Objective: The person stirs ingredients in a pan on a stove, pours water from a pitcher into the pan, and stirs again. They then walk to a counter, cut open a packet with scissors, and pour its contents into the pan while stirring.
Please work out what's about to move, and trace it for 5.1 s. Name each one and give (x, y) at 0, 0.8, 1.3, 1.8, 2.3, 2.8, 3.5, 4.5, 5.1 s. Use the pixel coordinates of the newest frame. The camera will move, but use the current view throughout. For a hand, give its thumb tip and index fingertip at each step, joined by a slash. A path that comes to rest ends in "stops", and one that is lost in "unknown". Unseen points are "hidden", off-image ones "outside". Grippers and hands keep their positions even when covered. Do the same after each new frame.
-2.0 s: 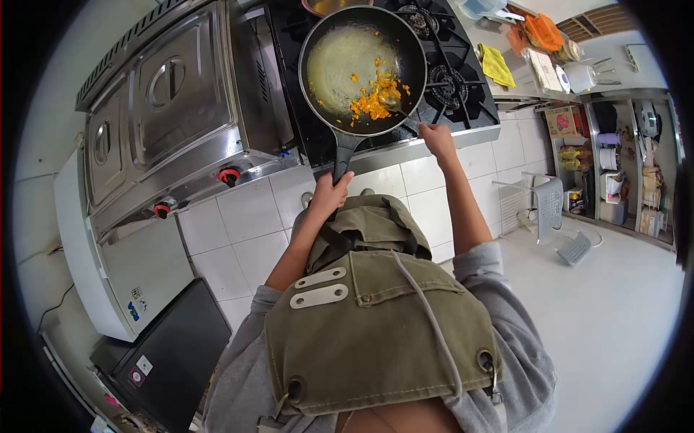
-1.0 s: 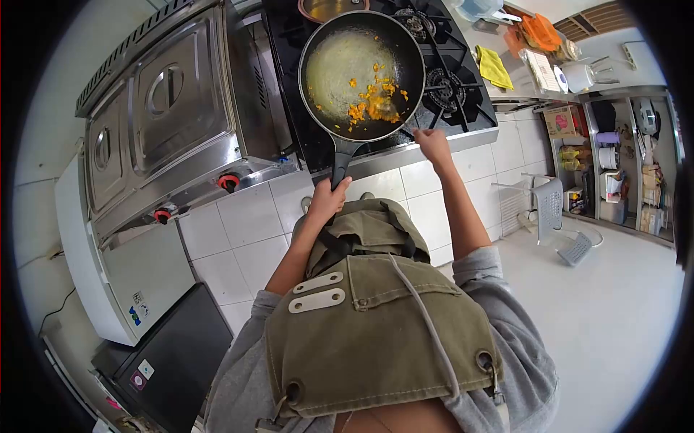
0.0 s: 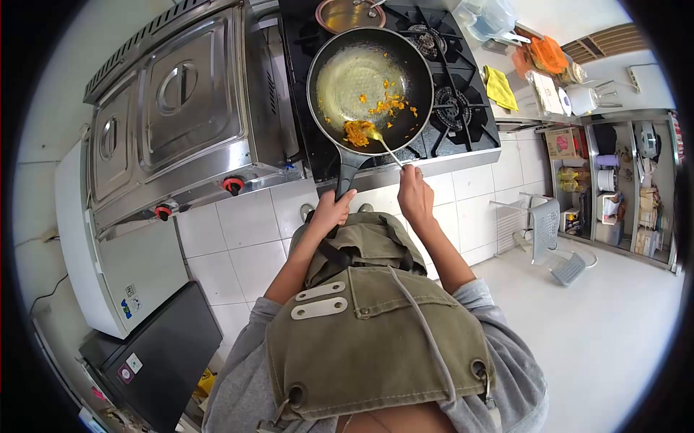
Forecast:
black frying pan: (370, 92) (362, 104) stops
metal spoon: (388, 150) (399, 131) (383, 115) (361, 116) (356, 136) (342, 104) (359, 122) (362, 149) (355, 157)
clear plastic pitcher with lid: (487, 18) (487, 18) (487, 18) (487, 18) (487, 18) (487, 18) (507, 34) (473, 141) (468, 143)
left hand: (355, 192)/(343, 202) (350, 200)/(340, 217) (344, 200)/(339, 216) (341, 196)/(338, 211) (357, 168)/(363, 172) (346, 128)/(342, 136) (368, 145)/(366, 154) (358, 170)/(354, 173) (353, 178)/(350, 178)
right hand: (403, 174)/(407, 173) (415, 143)/(424, 153) (398, 129)/(407, 139) (384, 117)/(392, 128) (372, 172)/(360, 186) (509, 47)/(509, 46) (530, 40)/(525, 41) (488, 138)/(495, 136) (473, 133)/(487, 134)

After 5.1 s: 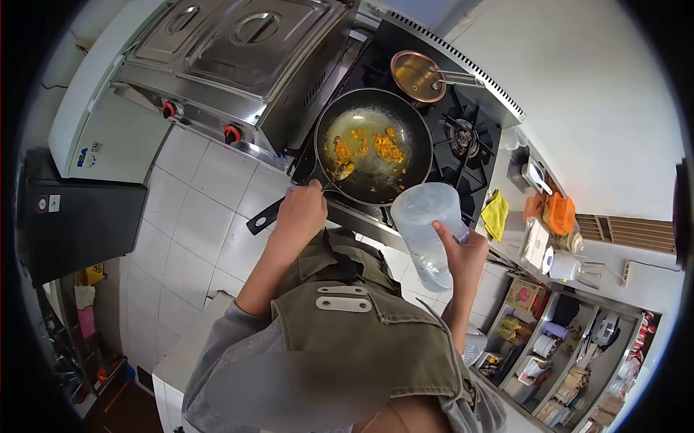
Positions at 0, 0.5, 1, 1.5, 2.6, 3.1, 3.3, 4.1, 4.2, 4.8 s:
metal spoon: (333, 180) (332, 179) (338, 167) (368, 163) (359, 135) (360, 138) (362, 162) (368, 139) (371, 140) (355, 161)
clear plastic pitcher with lid: (430, 233) (431, 234) (430, 227) (435, 225) (433, 218) (430, 219) (429, 221) (426, 229) stops
left hand: (319, 194)/(317, 193) (317, 195)/(315, 194) (323, 176)/(318, 174) (355, 164)/(354, 160) (353, 149)/(349, 146) (354, 151)/(349, 149) (342, 162)/(339, 160) (360, 151)/(357, 144) (360, 150)/(357, 143) (344, 173)/(342, 166)
right hand: (438, 224)/(451, 234) (434, 223)/(451, 236) (436, 218)/(453, 229) (443, 217)/(455, 225) (444, 211)/(453, 224) (442, 212)/(451, 224) (440, 214)/(450, 226) (436, 220)/(446, 235) stops

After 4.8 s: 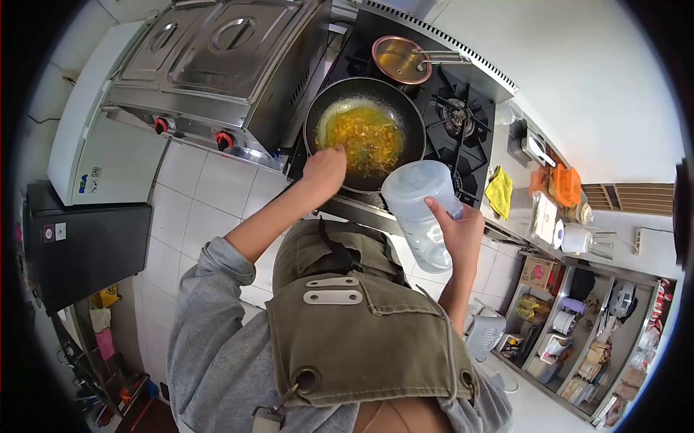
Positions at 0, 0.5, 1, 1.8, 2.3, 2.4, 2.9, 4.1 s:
metal spoon: (346, 150) (358, 130) (349, 136) (354, 151) (350, 121) (364, 120) (338, 135) (333, 140)
left hand: (335, 163)/(334, 157) (346, 142)/(340, 141) (336, 148)/(331, 151) (336, 157)/(329, 162) (343, 141)/(340, 143) (354, 140)/(351, 143) (322, 140)/(317, 142) (308, 151)/(306, 149)

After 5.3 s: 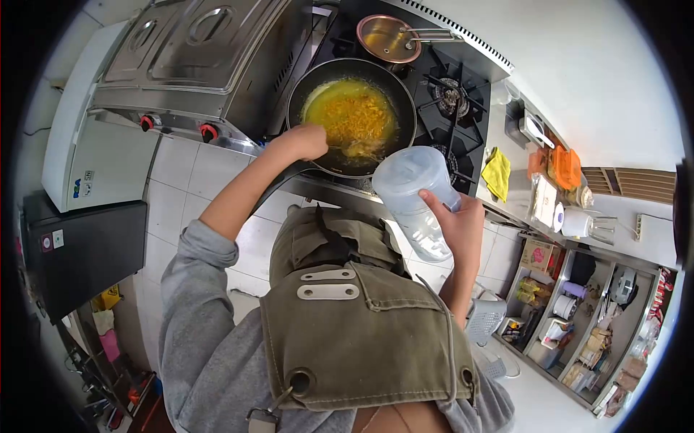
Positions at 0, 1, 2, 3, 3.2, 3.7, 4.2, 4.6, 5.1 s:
metal spoon: (343, 147) (310, 132) (320, 141) (347, 164) (339, 157) (352, 149) (335, 126) (333, 114) (362, 136)
clear plastic pitcher with lid: (418, 200) (417, 195) (420, 192) (436, 191) (437, 190) (426, 189) stops
left hand: (324, 147)/(314, 150) (290, 141)/(287, 141) (300, 146)/(295, 147) (325, 167)/(319, 174) (327, 168)/(319, 172) (338, 161)/(331, 165) (323, 142)/(321, 144) (317, 117)/(315, 119) (349, 149)/(342, 153)
right hand: (423, 194)/(439, 207) (422, 183)/(438, 200) (427, 185)/(441, 199) (452, 188)/(457, 202) (453, 187)/(458, 201) (443, 187)/(449, 199) (424, 185)/(438, 197) (424, 184)/(438, 195) (430, 185)/(441, 195)

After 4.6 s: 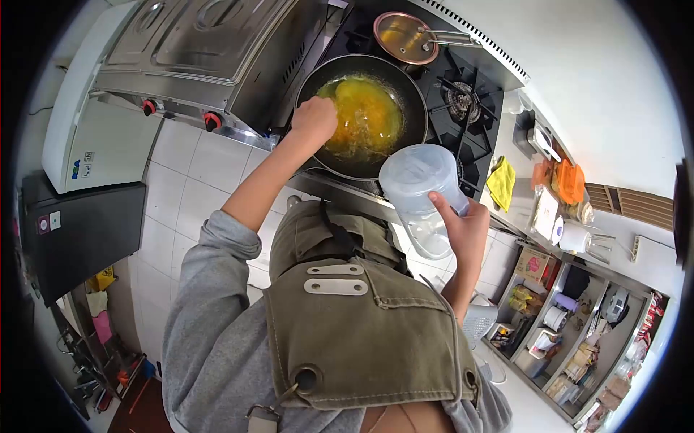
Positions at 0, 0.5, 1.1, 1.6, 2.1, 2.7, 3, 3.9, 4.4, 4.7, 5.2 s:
metal spoon: (343, 113) (371, 138) (331, 117) (326, 105) (328, 147) (348, 106) (361, 125) (372, 134) (344, 144) (324, 128) (327, 121)
clear plastic pitcher with lid: (423, 198) (428, 201) (421, 200) (424, 205) (427, 204) (423, 201) (423, 199) (426, 198) (426, 199) (431, 189) (449, 183)
left hand: (326, 115)/(324, 116) (357, 150)/(350, 153) (320, 134)/(316, 136) (321, 121)/(317, 121) (312, 147)/(305, 149) (334, 104)/(330, 105) (349, 129)/(339, 129) (359, 142)/(349, 143) (330, 155)/(322, 158) (308, 159)/(301, 156) (312, 152)/(319, 156)
right hand: (432, 196)/(444, 207) (438, 198)/(448, 208) (432, 197)/(444, 212) (433, 195)/(447, 211) (430, 184)/(449, 203) (428, 182)/(445, 198) (429, 183)/(444, 199) (435, 189)/(447, 204) (434, 195)/(448, 210) (441, 198)/(452, 208) (474, 205)/(473, 206)

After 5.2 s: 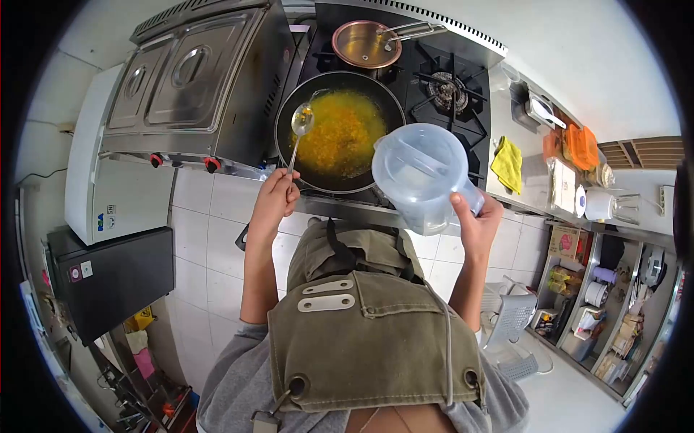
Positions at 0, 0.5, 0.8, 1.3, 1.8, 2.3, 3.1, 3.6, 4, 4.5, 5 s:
metal spoon: (296, 146) (287, 161) (267, 166) (273, 158) (305, 114) (309, 124) (335, 161) (301, 206) (127, 296) (106, 359) (151, 423)
clear plastic pitcher with lid: (422, 178) (408, 191) (406, 187) (419, 175) (496, 178) (543, 115) (524, 90) (524, 90) hidden hidden hidden
left hand: (289, 177)/(297, 179) (288, 186)/(297, 188) (272, 192)/(281, 192) (275, 186)/(284, 186) (305, 146)/(313, 147) (313, 155)/(318, 155) (353, 190)/(361, 186) (232, 291)/(251, 272) (173, 377)/(172, 369) (185, 417)/(184, 416) outside
right hand: (447, 194)/(453, 196) (397, 178)/(434, 176) (390, 166)/(425, 163) (442, 168)/(457, 185) (548, 201)/(539, 203) (564, 125)/(559, 123) (405, 174)/(394, 185) (295, 229)/(294, 224) (145, 303)/(150, 307) (109, 352)/(112, 352) (149, 417)/(150, 416)

